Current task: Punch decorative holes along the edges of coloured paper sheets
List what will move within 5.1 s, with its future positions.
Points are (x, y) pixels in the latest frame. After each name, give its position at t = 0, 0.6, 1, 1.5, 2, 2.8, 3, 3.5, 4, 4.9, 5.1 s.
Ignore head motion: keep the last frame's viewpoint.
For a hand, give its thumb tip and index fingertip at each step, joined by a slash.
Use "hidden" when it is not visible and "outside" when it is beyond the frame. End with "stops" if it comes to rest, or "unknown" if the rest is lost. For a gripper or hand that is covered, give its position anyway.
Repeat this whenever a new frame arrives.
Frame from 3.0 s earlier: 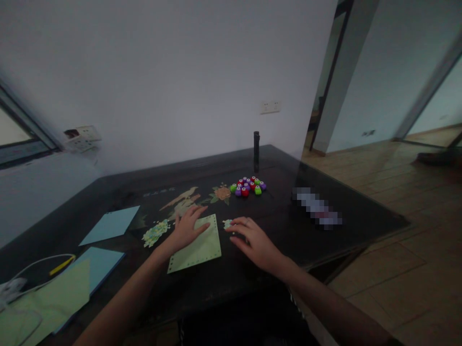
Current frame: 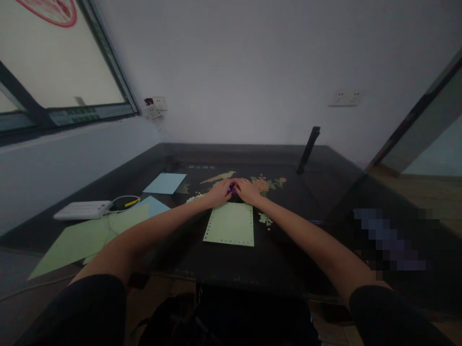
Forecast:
left hand: (231, 193)/(236, 183) (230, 190)/(233, 181) (239, 193)/(243, 191) (258, 284)/(249, 279) (258, 286)/(250, 281) (255, 282)/(248, 279) (255, 281)/(248, 279) (254, 280)/(246, 277) (252, 277)/(246, 276) stops
right hand: (235, 187)/(232, 181) (233, 186)/(232, 179) (249, 184)/(249, 190) (268, 276)/(280, 278) (266, 277)/(275, 279) (262, 276)/(274, 279) (262, 276)/(275, 279) (260, 275)/(274, 278) (259, 272)/(273, 277) stops

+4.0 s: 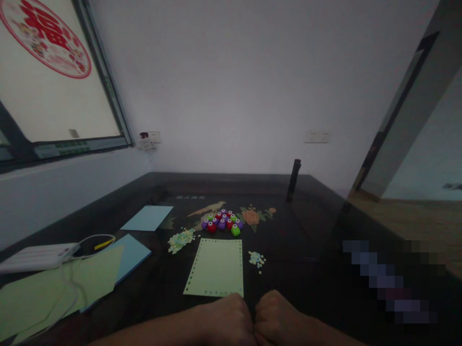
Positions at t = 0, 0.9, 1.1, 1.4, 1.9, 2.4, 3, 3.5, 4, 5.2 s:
left hand: (243, 345)/(235, 344) (243, 344)/(234, 342) (244, 343)/(235, 344) outside outside outside outside (252, 337)/(239, 332) (209, 252)/(211, 233) (206, 241)/(209, 239)
right hand: (250, 339)/(268, 344) (247, 338)/(266, 340) (249, 336)/(266, 341) (254, 337)/(267, 343) (258, 337)/(267, 345) (254, 341)/(266, 345) (254, 336)/(266, 344) (253, 309)/(263, 323) (235, 249)/(235, 238) (233, 253)/(233, 238)

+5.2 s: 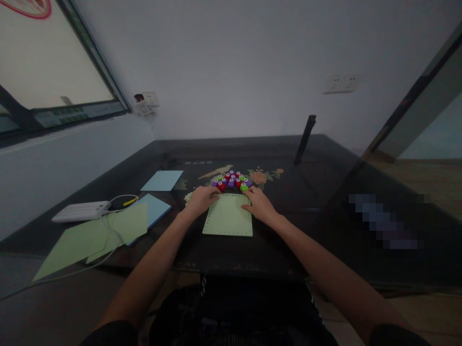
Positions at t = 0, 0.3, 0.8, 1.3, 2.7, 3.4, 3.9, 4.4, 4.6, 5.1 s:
light green paper sheet with punched edges: (229, 213) (229, 213) (230, 210) (235, 185) (211, 169) (214, 171) (229, 169) (246, 166) (246, 167) (247, 170)
green mini craft punch: (244, 187) (244, 187) (244, 187) (244, 187) (244, 187) (242, 186) (260, 192) (270, 190) (267, 191) (266, 192)
left hand: (218, 197)/(220, 196) (218, 197)/(219, 195) (218, 192)/(215, 191) (220, 186)/(222, 186) (219, 186)/(218, 188) (224, 191)/(222, 192) (237, 192)/(233, 199) (255, 192)/(253, 189) (256, 193)/(253, 192) (256, 195)/(255, 193)
right hand: (243, 206)/(242, 195) (244, 207)/(243, 196) (245, 199)/(246, 190) (249, 190)/(247, 190) (253, 183)/(253, 191) (237, 189)/(245, 187) (255, 195)/(257, 191) (269, 193)/(268, 186) (266, 193)/(265, 188) (266, 194)/(265, 189)

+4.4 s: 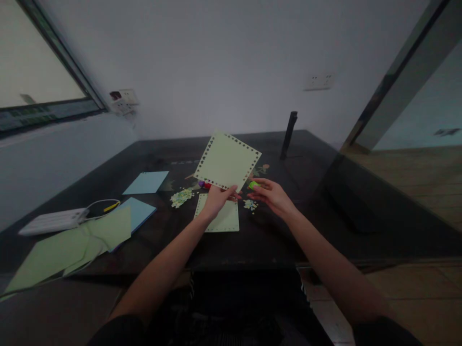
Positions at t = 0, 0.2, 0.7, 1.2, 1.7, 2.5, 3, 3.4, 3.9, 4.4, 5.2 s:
light green paper sheet with punched edges: (227, 162) (228, 164) (230, 166) (233, 165) (235, 167) stops
left hand: (240, 188)/(238, 185) (240, 189)/(238, 188) (241, 190)/(240, 189) (242, 191)/(241, 189) (244, 194)/(243, 193) (243, 194)/(243, 193) (244, 196)/(244, 194) (244, 197)/(244, 199) (244, 197)/(244, 199) (245, 197)/(245, 196) (244, 196)/(244, 193)
right hand: (252, 187)/(252, 181) (249, 188)/(249, 184) (249, 188)/(249, 184) (248, 190)/(249, 185) (246, 192)/(248, 189) stops

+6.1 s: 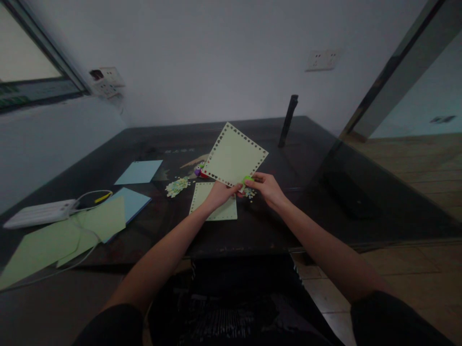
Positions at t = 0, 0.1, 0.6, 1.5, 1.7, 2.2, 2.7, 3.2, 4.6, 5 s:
left hand: (242, 186)/(243, 184) (242, 185)/(244, 184) (242, 186)/(244, 184) (244, 187)/(245, 185) (241, 184)/(242, 180) (239, 182)/(240, 175) (236, 178)/(236, 174) (235, 179)/(236, 176) (238, 180)/(241, 174) (239, 180)/(244, 180)
right hand: (244, 182)/(245, 180) (244, 182)/(245, 179) (243, 182)/(246, 179) (244, 182)/(247, 181) (245, 182)/(247, 180) (244, 182)/(246, 179) (247, 177)/(244, 179) (255, 167)/(249, 177) (250, 171)/(251, 181) (251, 172)/(253, 179)

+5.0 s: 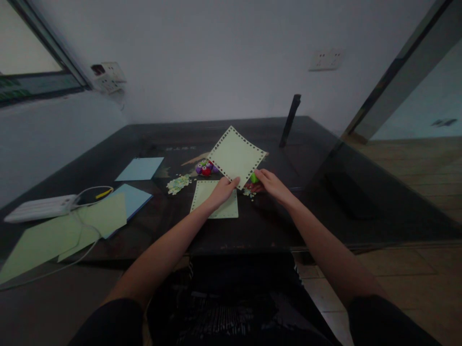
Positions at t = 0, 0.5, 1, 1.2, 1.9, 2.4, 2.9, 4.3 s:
light green paper sheet with punched edges: (237, 158) (238, 157) (237, 157) (237, 157) (227, 150) (234, 151) (244, 157) (289, 174)
green mini craft punch: (254, 178) (254, 178) (254, 178) (255, 178) (264, 165) (285, 158) (282, 159) hidden
left hand: (240, 178)/(245, 179) (240, 179)/(245, 179) (240, 179)/(244, 178) (240, 179)/(243, 178) (233, 173)/(234, 170) (236, 174)/(236, 177) (240, 178)/(237, 183) (269, 182)/(272, 176)
right hand: (253, 170)/(254, 178) (254, 170)/(254, 177) (254, 171)/(255, 177) (254, 170)/(255, 176) (260, 170)/(262, 160) (287, 155)/(288, 156) (281, 160)/(283, 159) (307, 172)/(307, 166)

